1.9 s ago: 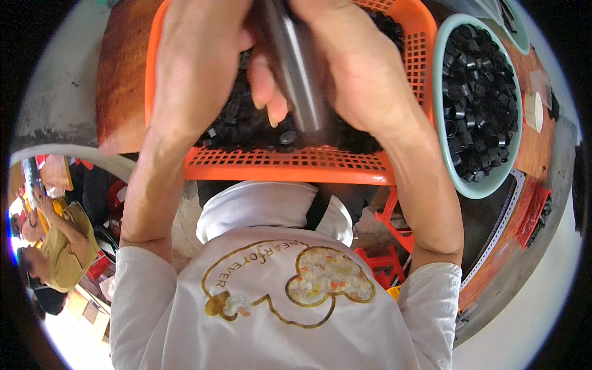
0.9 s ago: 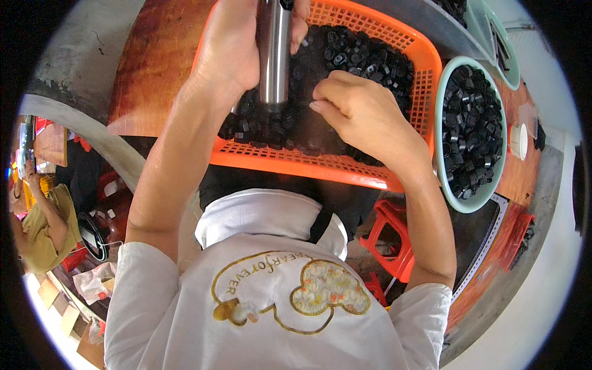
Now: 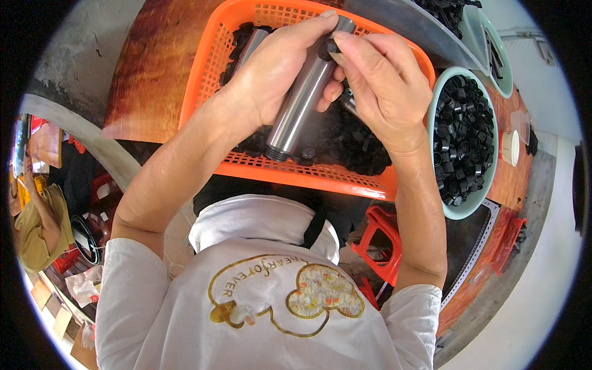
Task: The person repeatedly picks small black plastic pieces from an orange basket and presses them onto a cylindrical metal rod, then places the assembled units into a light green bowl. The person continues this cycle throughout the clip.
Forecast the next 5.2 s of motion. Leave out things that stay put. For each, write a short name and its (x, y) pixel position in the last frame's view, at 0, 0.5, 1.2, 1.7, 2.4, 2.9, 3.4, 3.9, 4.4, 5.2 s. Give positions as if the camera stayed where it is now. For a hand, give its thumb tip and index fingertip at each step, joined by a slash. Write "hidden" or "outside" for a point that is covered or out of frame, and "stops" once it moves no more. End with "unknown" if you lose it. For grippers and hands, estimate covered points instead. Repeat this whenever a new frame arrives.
steel tube with oval side hole: (308, 90) (311, 85) (320, 71) (335, 69) (346, 78) (340, 77) (338, 80) (345, 71) (333, 66) (311, 81)
black oval plastic button: (331, 47) (330, 49) (335, 51) (345, 46) (362, 64) hidden hidden hidden hidden hidden
left hand: (329, 15)/(345, 53) (328, 11)/(344, 42) outside/(353, 9) outside (334, 16)/(345, 18) (336, 30)/(334, 25) (344, 24)/(339, 18) (345, 18)/(356, 23) (353, 77)/(348, 50) outside/(315, 2)
right hand: (341, 51)/(339, 36) (331, 73)/(333, 53) (344, 43)/(333, 32) (354, 32)/(312, 49) (378, 48)/(322, 65) (364, 57)/(312, 80) (367, 51)/(305, 72) (367, 50)/(316, 78) (357, 70)/(311, 70) (339, 68)/(303, 82)

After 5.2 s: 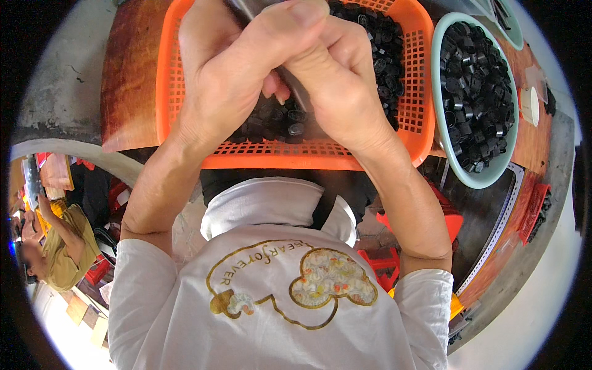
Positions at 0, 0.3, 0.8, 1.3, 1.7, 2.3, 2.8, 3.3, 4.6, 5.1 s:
steel tube with oval side hole: (276, 51) (262, 40) (252, 27) (250, 45) (236, 38) (218, 43) (250, 38) (247, 40) (270, 40) (252, 34)
left hand: outside (226, 35)/(241, 19) (252, 14)/outside (205, 17)/(227, 3) (221, 26)/(238, 4) (188, 35)/(206, 0) outside (269, 8)/(275, 11) outside outside
right hand: (286, 26)/(258, 55) (265, 25)/(252, 73) (241, 19)/(224, 29) (282, 18)/(190, 29) (230, 47)/(163, 16) (223, 37)/(201, 27) outside/(222, 50) (244, 26)/(203, 55) outside (323, 66)/(326, 63)

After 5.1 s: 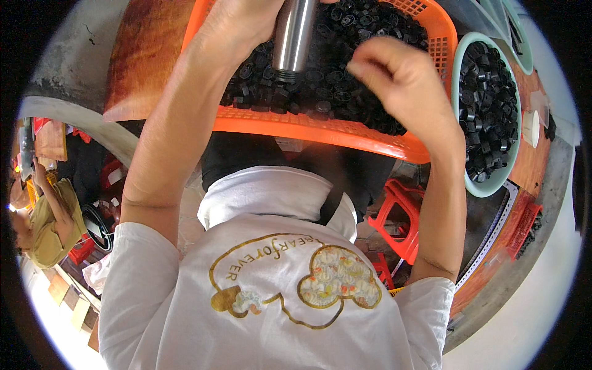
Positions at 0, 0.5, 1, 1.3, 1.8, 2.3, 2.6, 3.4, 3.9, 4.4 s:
steel tube with oval side hole: (299, 14) outside (325, 8) (325, 7) outside outside (329, 1) (358, 8) stops
right hand: (355, 59)/(358, 57) (340, 96)/(349, 90) outside outside outside outside outside outside outside/(327, 3) outside

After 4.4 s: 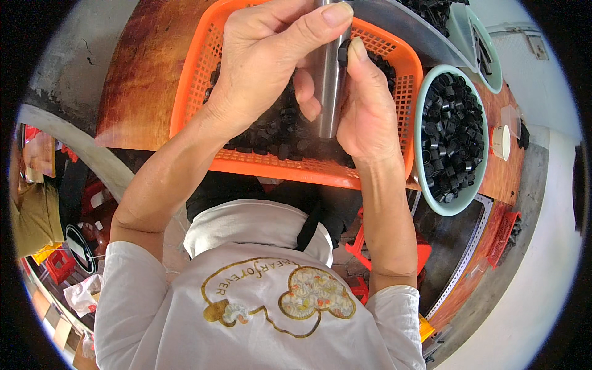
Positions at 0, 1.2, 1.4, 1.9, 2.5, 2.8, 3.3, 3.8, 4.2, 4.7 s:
steel tube with oval side hole: (331, 65) (309, 63) (306, 61) (308, 61) (320, 68) (275, 40) (249, 19) (272, 68) (288, 74) (311, 79)
black oval plastic button: (344, 54) hidden hidden hidden (325, 42) (288, 10) (284, 23) (280, 36) hidden hidden
round black plastic end cap: hidden hidden hidden hidden hidden hidden hidden hidden (466, 129) (369, 32)
left hand: (335, 4)/(342, 32) (340, 53)/(336, 49) (336, 49)/(332, 43) (336, 51)/(330, 48) outside/(337, 39) outside/(308, 7) outside (298, 14)/(321, 33) (317, 32)/(336, 44) (342, 77)/(349, 52)
right hand: (360, 35)/(301, 53) (318, 47)/(287, 81) (316, 49)/(285, 84) (317, 51)/(279, 84) (367, 27)/(290, 29) (419, 75)/(397, 61) (444, 126)/(447, 113) (445, 136)/(448, 119) (462, 123)/(459, 111) (382, 30)/(370, 8)

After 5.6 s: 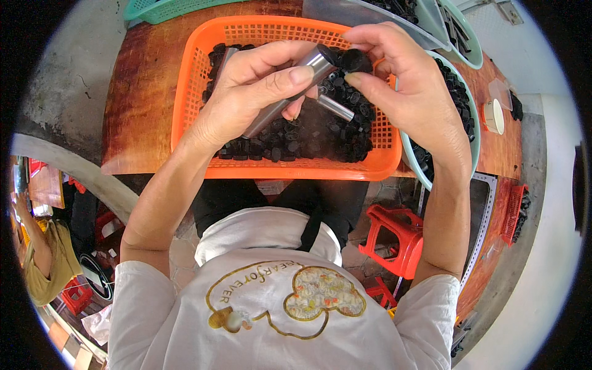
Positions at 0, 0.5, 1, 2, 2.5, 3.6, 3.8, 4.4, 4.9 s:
steel tube with oval side hole: (289, 92) (291, 93) (291, 96) (293, 92) (290, 87) (301, 92) (303, 96) (301, 103) (302, 104)
round black plastic end cap: (356, 63) (362, 56) (338, 57) (337, 53) (330, 41) (348, 71) (352, 79) (348, 84) hidden
left hand: (306, 71)/(326, 57) (311, 70)/(328, 58) (312, 77)/(331, 59) (309, 71)/(331, 65) (314, 63)/(334, 52) (329, 95)/(345, 75) (334, 111)/(340, 77) (336, 124)/(340, 102) (342, 128)/(344, 94)
right hand: (359, 74)/(348, 37) (356, 68)/(345, 26) (350, 73)/(338, 18) (354, 80)/(329, 26) (337, 65)/(313, 21) (345, 92)/(337, 51) (340, 103)/(351, 73) (316, 91)/(308, 21) (303, 75)/(283, 32)

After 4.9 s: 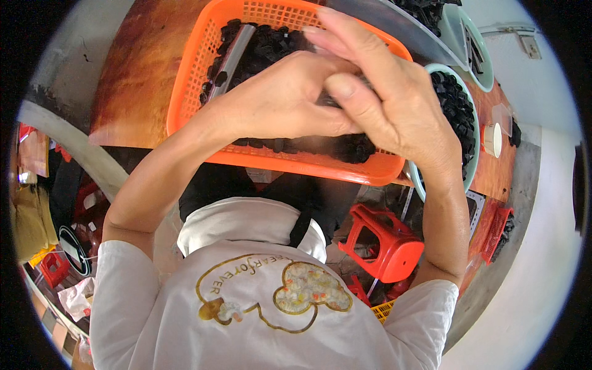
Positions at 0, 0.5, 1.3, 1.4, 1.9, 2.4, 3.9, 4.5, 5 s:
steel tube with oval side hole: (319, 97) (359, 75) (369, 96) (374, 110) (375, 116) (370, 118) (358, 93) (361, 83) (356, 68)
black oval plastic button: hidden (407, 92) (385, 96) (387, 111) (382, 116) (380, 121) (385, 99) hidden hidden
round black plastic end cap: hidden hidden (443, 115) (442, 133) (440, 141) (435, 140) hidden (390, 61) (383, 39)
left hand: (359, 129)/(363, 94) outside/(349, 33) (335, 118)/(352, 84) (334, 128)/(353, 90) (335, 131)/(362, 89) (336, 132)/(354, 95) (354, 117)/(355, 81) (345, 126)/(354, 99) (354, 111)/(366, 82)
right hand: (335, 68)/(319, 17) (452, 81)/(421, 45) (497, 105)/(400, 40) (488, 104)/(385, 45) (484, 124)/(373, 55) (470, 117)/(374, 58) (417, 41)/(398, 31) (362, 96)/(408, 19) (354, 92)/(395, 22)

